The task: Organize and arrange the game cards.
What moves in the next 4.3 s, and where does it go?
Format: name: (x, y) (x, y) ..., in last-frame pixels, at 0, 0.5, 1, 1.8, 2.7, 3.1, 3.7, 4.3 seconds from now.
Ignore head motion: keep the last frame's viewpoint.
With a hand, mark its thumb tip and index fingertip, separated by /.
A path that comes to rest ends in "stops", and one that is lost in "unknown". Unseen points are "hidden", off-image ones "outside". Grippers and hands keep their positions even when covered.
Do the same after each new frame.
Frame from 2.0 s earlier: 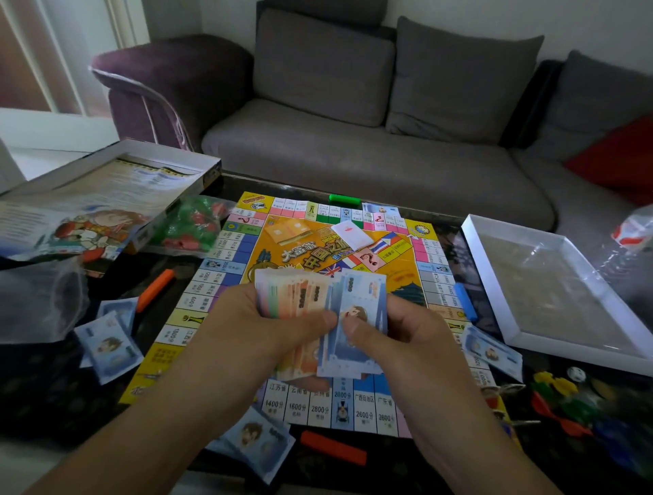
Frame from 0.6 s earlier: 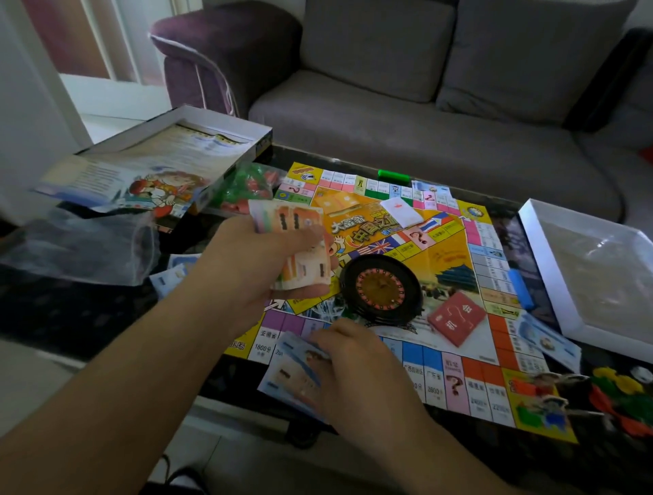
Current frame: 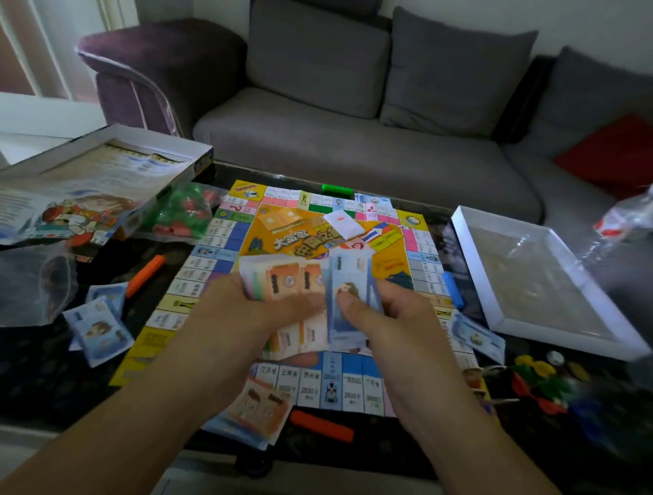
multicolored stack of play money: (288, 301) (316, 315) (314, 320) (306, 305) hidden hidden (280, 246) (288, 255)
blue-topped bunch of play money: (352, 296) (499, 281) (488, 318) (365, 308) (409, 190) (379, 180) (389, 183) (347, 259)
orange play banknotes: hidden (487, 306) (484, 341) (486, 333) stops
orange play banknotes: hidden hidden hidden hidden (394, 205) (380, 195) stops
left hand: (317, 300)/(315, 283) (340, 298)/(345, 290) (335, 311)/(330, 305) (346, 295)/(340, 280) unknown
right hand: (342, 288)/(330, 283) (501, 278)/(499, 277) (494, 319)/(496, 315) (359, 296)/(349, 286) (411, 191)/(411, 196) (385, 183)/(385, 185) (394, 186)/(395, 191) (333, 245)/(332, 231)

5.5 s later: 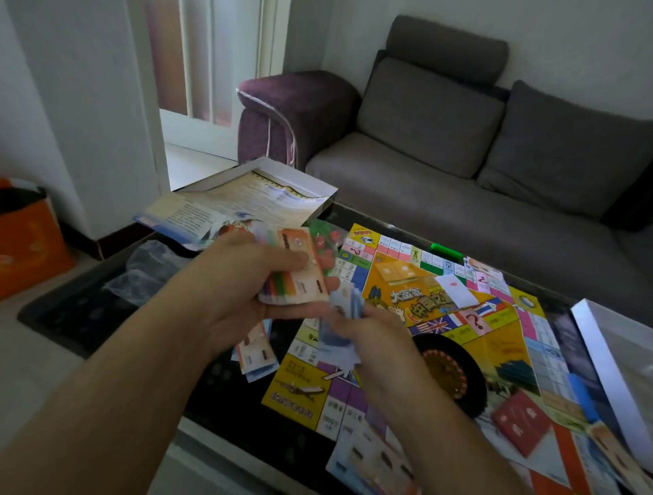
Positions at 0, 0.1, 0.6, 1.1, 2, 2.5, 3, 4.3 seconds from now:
multicolored stack of play money: (291, 267) (325, 285) (463, 368) (493, 381) (436, 351) (394, 316) (406, 321) (496, 396)
blue-topped bunch of play money: (340, 322) (406, 313) (513, 382) (551, 397) (566, 396) (377, 437) (489, 413) (623, 438)
green play banknotes: hidden hidden hidden hidden (493, 373) (355, 465) (372, 467) (372, 467)
left hand: (309, 259)/(315, 246) (348, 281)/(353, 269) (505, 364)/(502, 357) (532, 391)/(535, 377) (463, 348)/(463, 342) (421, 315)/(417, 302) (438, 320)/(425, 302) (523, 398)/(517, 389)
right hand: (319, 314)/(320, 320) (393, 302)/(387, 285) (499, 363)/(487, 344) (538, 374)/(528, 356) (542, 379)/(535, 369) (383, 450)/(378, 437) (470, 407)/(457, 396) (626, 440)/(615, 431)

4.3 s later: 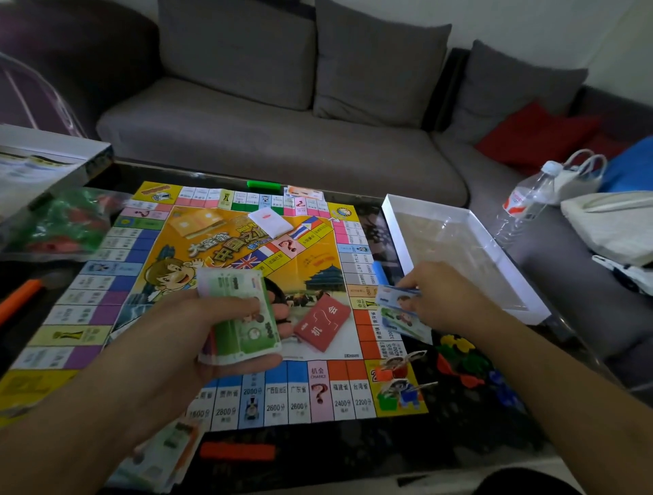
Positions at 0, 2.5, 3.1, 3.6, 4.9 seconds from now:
multicolored stack of play money: (240, 318) (187, 244) (149, 309) outside (196, 322)
blue-topped bunch of play money: (398, 301) (308, 186) (225, 286) (11, 330) (261, 302)
left hand: (262, 309)/(267, 302) (209, 240)/(218, 230) (196, 292)/(201, 282) outside (219, 316)/(245, 291)
right hand: (399, 302)/(394, 298) (301, 186)/(298, 190) (205, 271)/(185, 276) (1, 322)/(20, 350) (253, 284)/(237, 280)

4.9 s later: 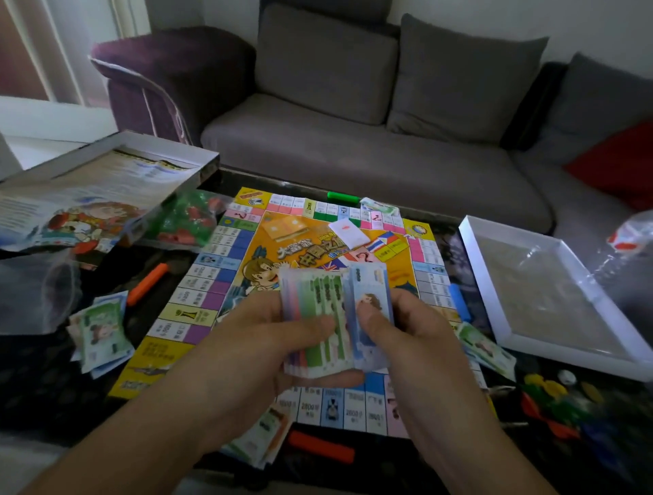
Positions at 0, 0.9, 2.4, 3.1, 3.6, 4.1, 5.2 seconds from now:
multicolored stack of play money: (316, 322) (321, 317) (201, 256) (278, 317) (326, 328) (330, 331) (323, 328)
blue-topped bunch of play money: (369, 312) (389, 316) (242, 386) (366, 305) (395, 321) (396, 317) (491, 319)
teal play banknotes: hidden hidden (230, 422) (258, 434) stops
left hand: (337, 319)/(358, 300) (346, 320)/(357, 301) (229, 245)/(229, 237) (308, 311)/(315, 300) (350, 332)/(364, 311) (361, 335)/(368, 320) (351, 320)/(355, 318)
right hand: (363, 294)/(349, 289) (378, 302)/(363, 281) (248, 393)/(242, 378) (355, 302)/(336, 277) (384, 305)/(370, 300) (387, 302)/(372, 301) (493, 321)/(500, 331)

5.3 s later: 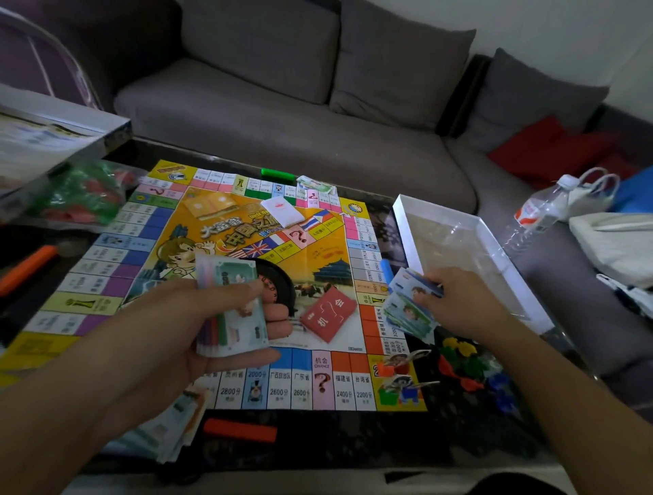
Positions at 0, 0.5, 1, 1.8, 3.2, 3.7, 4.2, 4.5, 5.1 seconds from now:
multicolored stack of play money: (233, 306) (233, 308) (228, 305) (239, 312) hidden hidden (187, 220) (202, 230) (164, 287)
blue-topped bunch of play money: (415, 289) (424, 264) (299, 292) (319, 295) (328, 165) (322, 178) (318, 168) (273, 234) (242, 281)
left hand: (259, 290)/(270, 294) (254, 307)/(266, 287) (259, 304)/(276, 283) (263, 311)/(272, 300) unknown
right hand: (415, 290)/(422, 300) (419, 260)/(412, 265) (294, 284)/(277, 264) (309, 282)/(294, 283) (327, 167)/(335, 170) (323, 176)/(329, 182) (311, 171)/(306, 178) (255, 225)/(240, 211) (233, 259)/(214, 250)

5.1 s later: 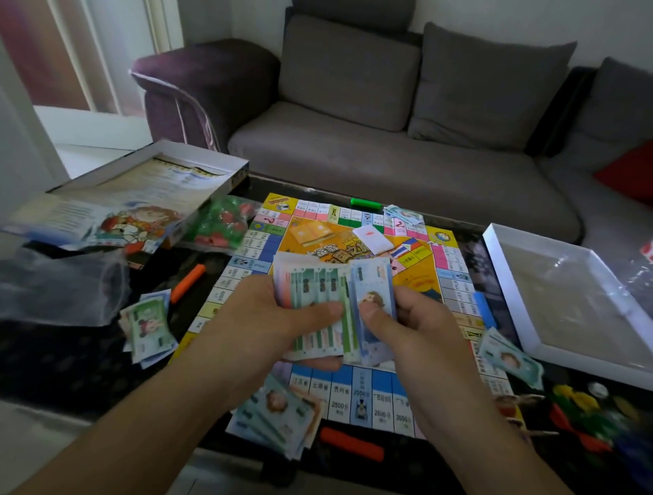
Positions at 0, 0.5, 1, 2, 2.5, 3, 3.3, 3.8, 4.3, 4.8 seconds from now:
multicolored stack of play money: (311, 309) (313, 304) (220, 237) (193, 230) (344, 314) (355, 312) (342, 310) (334, 312) (334, 310) (291, 267)
blue-topped bunch of play money: (372, 309) (373, 308) (336, 301) (315, 259) (393, 309) (412, 312) (418, 308) (413, 314) (409, 314) (387, 330)
teal play banknotes: hidden hidden (290, 303) (206, 312) (168, 316) stops
left hand: (341, 311)/(348, 302) (336, 297)/(346, 296) (240, 222)/(240, 226) (214, 218)/(218, 219) (370, 303)/(381, 298) (385, 322)/(389, 309) (371, 321)/(378, 311) (355, 311)/(362, 306) (359, 313)/(365, 306) (309, 263)/(305, 259)
right hand: (364, 289)/(352, 282) (366, 295)/(359, 290) (326, 290)/(321, 299) (306, 250)/(297, 245) (382, 292)/(368, 287) (403, 298)/(390, 294) (407, 294)/(393, 288) (403, 299)/(389, 299) (400, 302)/(390, 296) (375, 317)/(369, 321)

